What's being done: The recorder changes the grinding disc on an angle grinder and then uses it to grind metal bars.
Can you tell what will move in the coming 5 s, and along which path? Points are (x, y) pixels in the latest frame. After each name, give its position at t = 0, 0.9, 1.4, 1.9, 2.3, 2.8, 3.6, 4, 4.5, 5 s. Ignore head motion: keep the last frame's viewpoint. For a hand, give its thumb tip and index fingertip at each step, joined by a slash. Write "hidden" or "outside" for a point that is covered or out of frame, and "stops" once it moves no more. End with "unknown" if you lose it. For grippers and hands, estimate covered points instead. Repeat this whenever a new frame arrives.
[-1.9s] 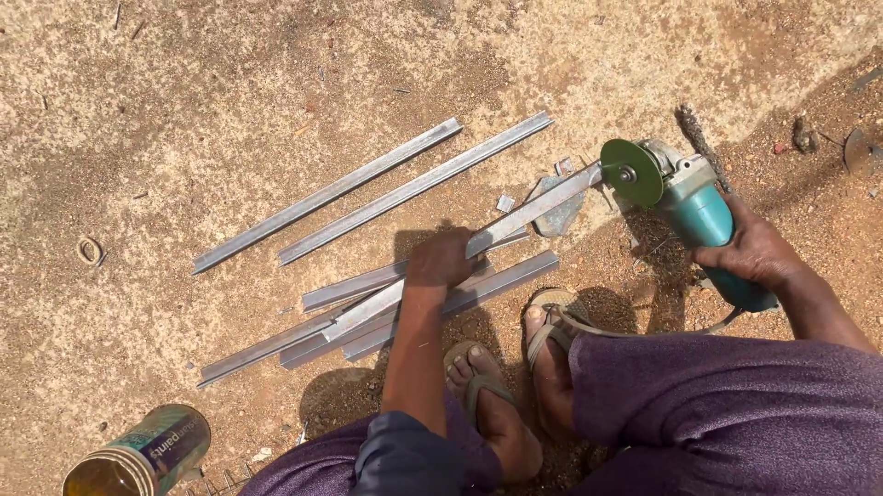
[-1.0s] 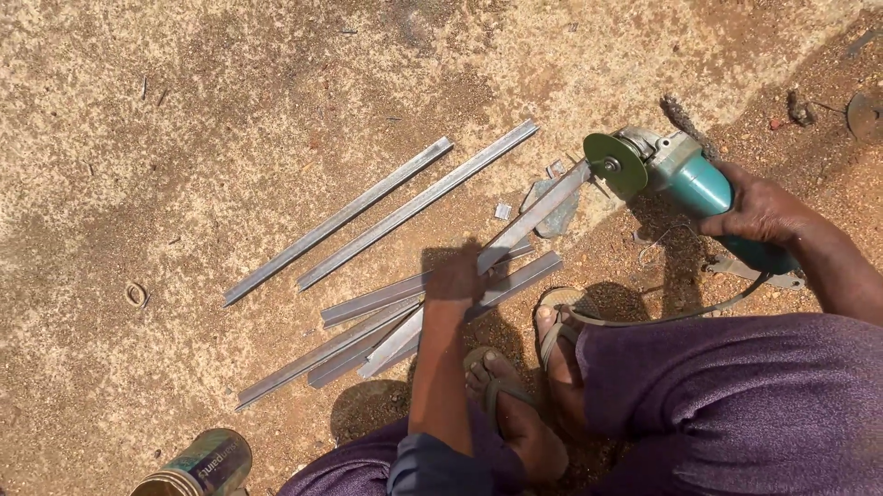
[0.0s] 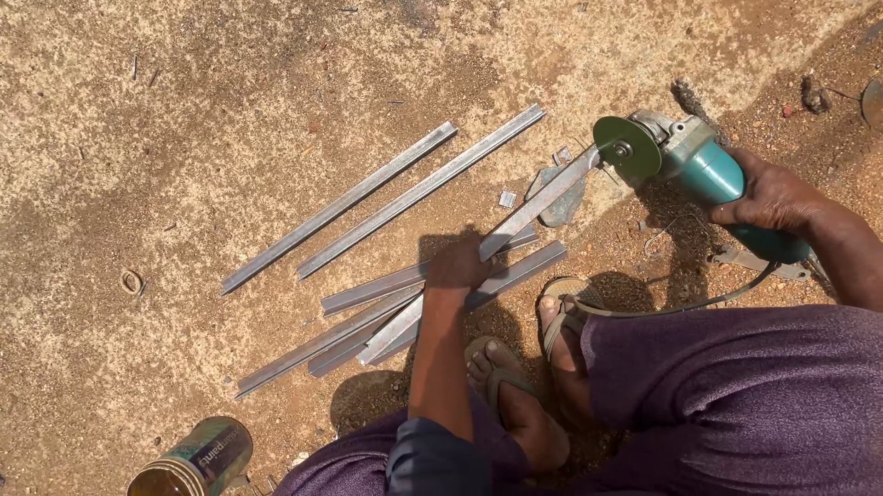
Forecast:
teal angle grinder with green disc: (704, 174) (696, 175) (699, 180) (697, 181) (700, 191) (686, 178) (684, 175) (685, 180) (682, 174) (688, 184)
left hand: (506, 271)/(483, 250) (491, 265)/(479, 259) stops
right hand: (708, 226)/(722, 152) (705, 225)/(714, 151) (703, 229)/(708, 164) (703, 233)/(714, 158) (704, 239)/(712, 167) (692, 227)/(702, 154) (690, 226)/(700, 156) (691, 228)/(697, 157) (688, 224)/(695, 153) (696, 232)/(703, 165)

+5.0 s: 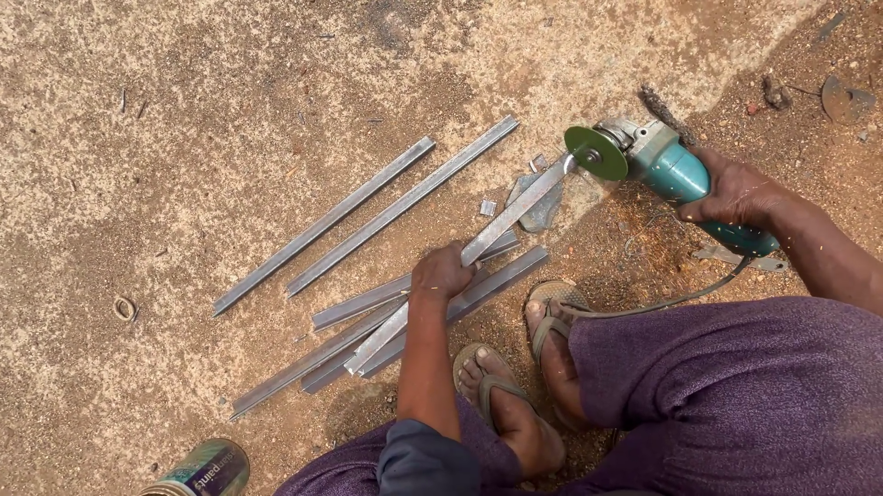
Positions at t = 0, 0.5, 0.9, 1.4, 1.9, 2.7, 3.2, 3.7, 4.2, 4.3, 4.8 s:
teal angle grinder with green disc: (672, 174) (676, 173) (669, 165) (671, 171) (668, 167) (674, 167) (693, 171) (676, 169) (679, 168) (685, 166) (665, 152)
long steel angle bar with pointed end: (466, 255) (467, 254) (466, 255) (467, 258) (469, 259) (470, 263) (451, 221) (453, 220) (452, 217) (452, 204) (444, 206)
left hand: (481, 267)/(462, 263) (478, 267)/(461, 257) (481, 266)/(464, 260) (479, 269)/(465, 260) (485, 267)/(465, 262) (484, 271)/(473, 252) (450, 245)/(430, 231) (436, 228)/(444, 209) (446, 220)/(442, 211) (447, 223)/(437, 206) (439, 222)/(431, 213)
right hand: (683, 221)/(686, 153) (684, 221)/(690, 156) (676, 216)/(683, 145) (681, 219)/(687, 152) (678, 216)/(684, 149) (681, 212)/(694, 140) (692, 224)/(719, 160) (677, 219)/(711, 148) (678, 220)/(711, 147) (681, 218)/(715, 148) (667, 203)/(697, 131)

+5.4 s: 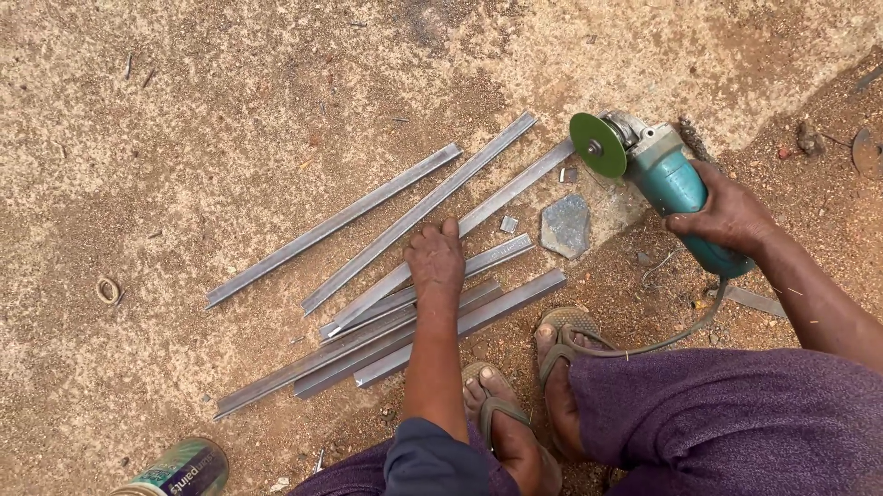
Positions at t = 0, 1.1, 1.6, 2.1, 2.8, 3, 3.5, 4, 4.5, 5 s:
left hand: (456, 229)/(447, 231) (454, 246)/(449, 237) (463, 246)/(454, 238) (455, 244)/(454, 236) (458, 248)/(453, 234) (462, 251)/(454, 234) (456, 247)/(454, 235) (456, 250)/(453, 235) (465, 249)/(454, 235) (465, 249)/(454, 234)

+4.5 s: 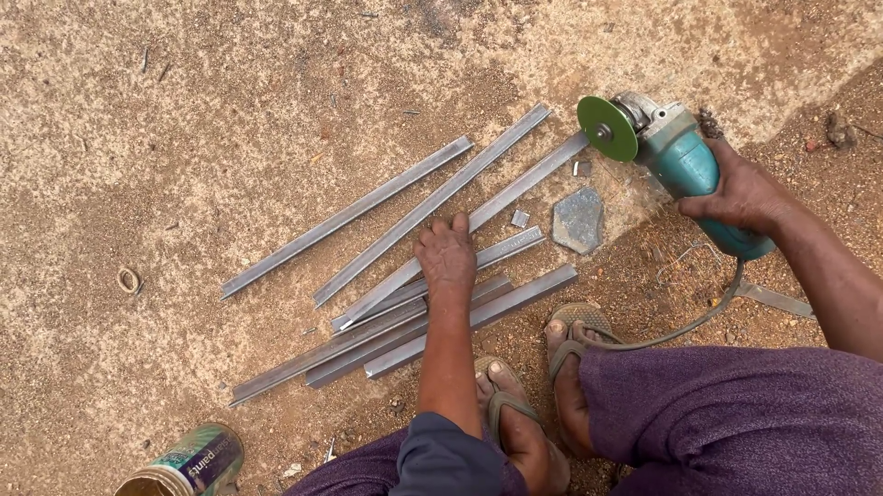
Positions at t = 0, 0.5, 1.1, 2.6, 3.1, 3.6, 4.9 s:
long steel angle bar with pointed end: (469, 223) (470, 222) (469, 222) (466, 221) (467, 222) (466, 221) (444, 218)
left hand: (473, 236)/(462, 221) (473, 235)/(463, 220) (465, 236)/(461, 217) (467, 236)/(460, 220) (468, 236)/(460, 218) (471, 236)/(459, 221) (692, 296)/(728, 263)
right hand: (682, 215)/(702, 148) (681, 215)/(701, 146) (681, 220)/(701, 150) (679, 221)/(702, 155) (678, 219)/(702, 149) (675, 218)/(698, 153) (680, 197)/(654, 193)

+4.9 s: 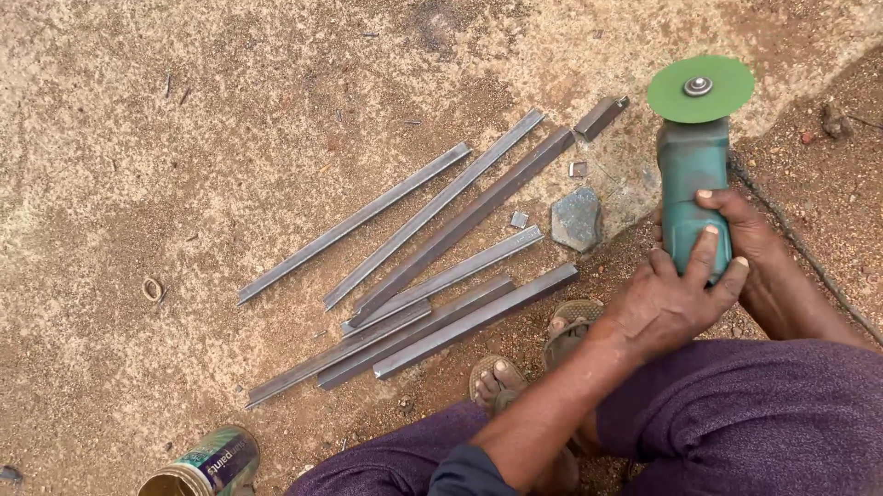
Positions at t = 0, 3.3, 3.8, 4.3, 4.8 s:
teal angle grinder with green disc: (694, 165) hidden (656, 190) stops
long steel angle bar with pointed end: (462, 223) (436, 243) (433, 243) (426, 237) (423, 240)
left hand: (713, 297)/(749, 264) (428, 263)/(420, 231) (421, 269)/(428, 240) (416, 260)/(417, 243) (417, 257)/(418, 247)
right hand: (698, 198)/(673, 196) (596, 222)/(606, 209) (611, 261)/(610, 241) (591, 261)/(589, 244) (581, 277)/(579, 259)

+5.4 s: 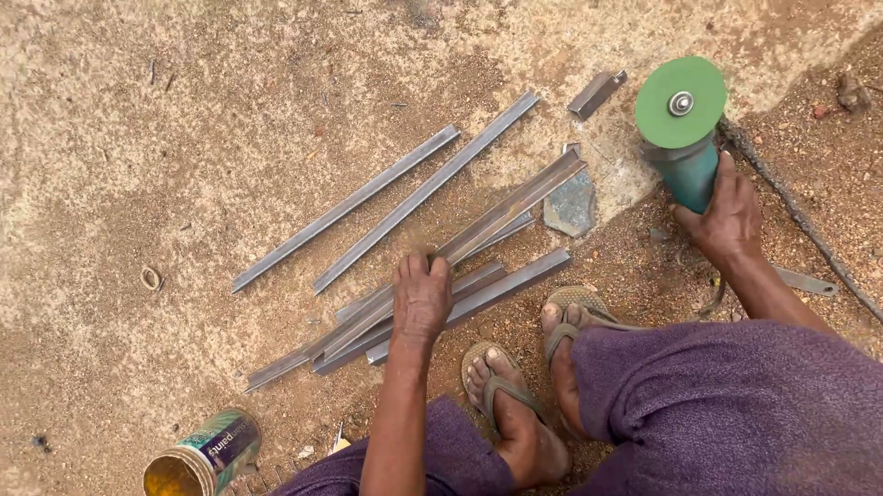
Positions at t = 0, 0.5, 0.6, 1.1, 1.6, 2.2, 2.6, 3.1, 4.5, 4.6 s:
teal angle grinder with green disc: (686, 154) (680, 110) (702, 99) stops
long steel angle bar with pointed end: (448, 255) (453, 257) (442, 254) (373, 298) (362, 295) (359, 270) (412, 259) (456, 301) (485, 306) (490, 305)
long steel angle bar: (426, 192) (426, 192) (426, 192) (426, 192) (440, 159) (511, 171) (601, 239) (636, 253) (640, 264) (640, 264)
short steel angle bar: (439, 266) (439, 266) (439, 266) (444, 244) (347, 297) stops
left hand: (439, 270)/(437, 271) (451, 280)/(441, 281) (446, 281)/(434, 280) (383, 317)/(343, 296) (376, 323)/(343, 308) (375, 305)/(339, 292) (406, 296)/(381, 283) (455, 315)/(441, 293) (483, 319)/(479, 292) (485, 319)/(480, 292)
right hand: (671, 211)/(730, 149) (632, 181)/(664, 125) (594, 207)/(602, 171) (500, 225)/(498, 216) (487, 153)/(454, 134) (540, 174)/(532, 144) (651, 266)/(655, 245) (678, 303)/(700, 287) (660, 249)/(668, 237) (662, 249)/(672, 232)

